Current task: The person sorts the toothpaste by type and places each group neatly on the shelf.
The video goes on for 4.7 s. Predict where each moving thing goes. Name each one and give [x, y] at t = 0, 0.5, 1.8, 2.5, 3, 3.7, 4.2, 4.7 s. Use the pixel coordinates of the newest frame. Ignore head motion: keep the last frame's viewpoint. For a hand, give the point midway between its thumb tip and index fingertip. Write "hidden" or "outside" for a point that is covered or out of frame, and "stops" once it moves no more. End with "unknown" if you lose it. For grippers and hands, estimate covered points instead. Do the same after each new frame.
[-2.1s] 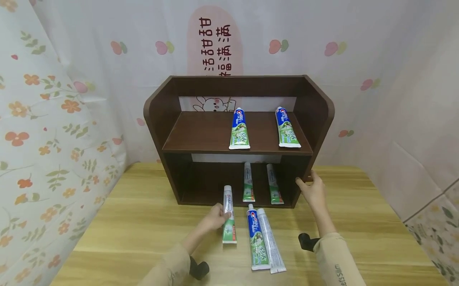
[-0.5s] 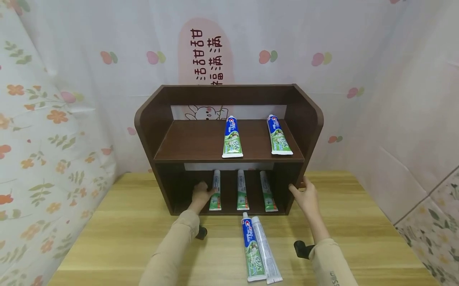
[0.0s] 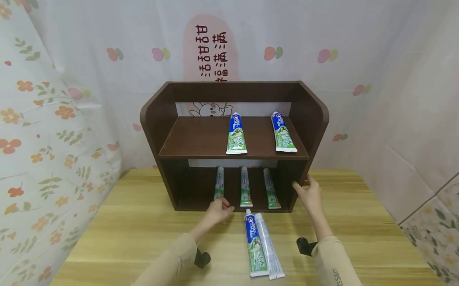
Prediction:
blue and green Crest toothpaste tube: [255, 243] [255, 243] [253, 242] [238, 235] [225, 220] [211, 192] [202, 158] [195, 135]
left hand: [233, 208] [249, 233] [258, 249] [243, 239] [228, 223] [213, 196] [204, 160] [195, 136]

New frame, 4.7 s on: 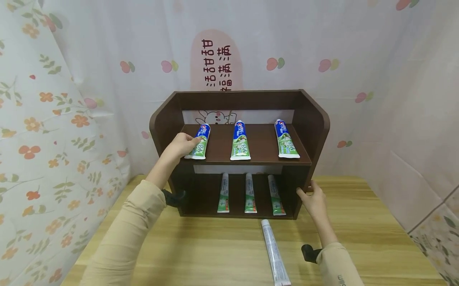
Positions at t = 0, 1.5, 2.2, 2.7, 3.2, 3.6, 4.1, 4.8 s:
silver and green toothpaste tube: [274, 253] [274, 253] [275, 252] [265, 252] [255, 252] [248, 252] [249, 252] [247, 246]
left hand: [200, 142] [262, 232] [276, 243] unknown

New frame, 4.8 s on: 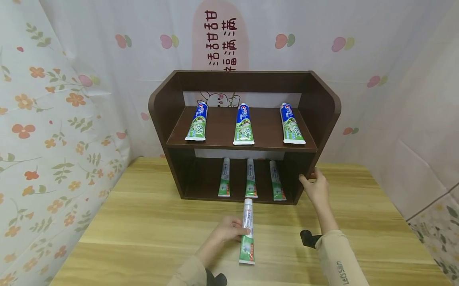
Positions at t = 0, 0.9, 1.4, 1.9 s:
silver and green toothpaste tube: [247, 231] [219, 194] [206, 179] hidden
left hand: [250, 233] [221, 193] [209, 178] unknown

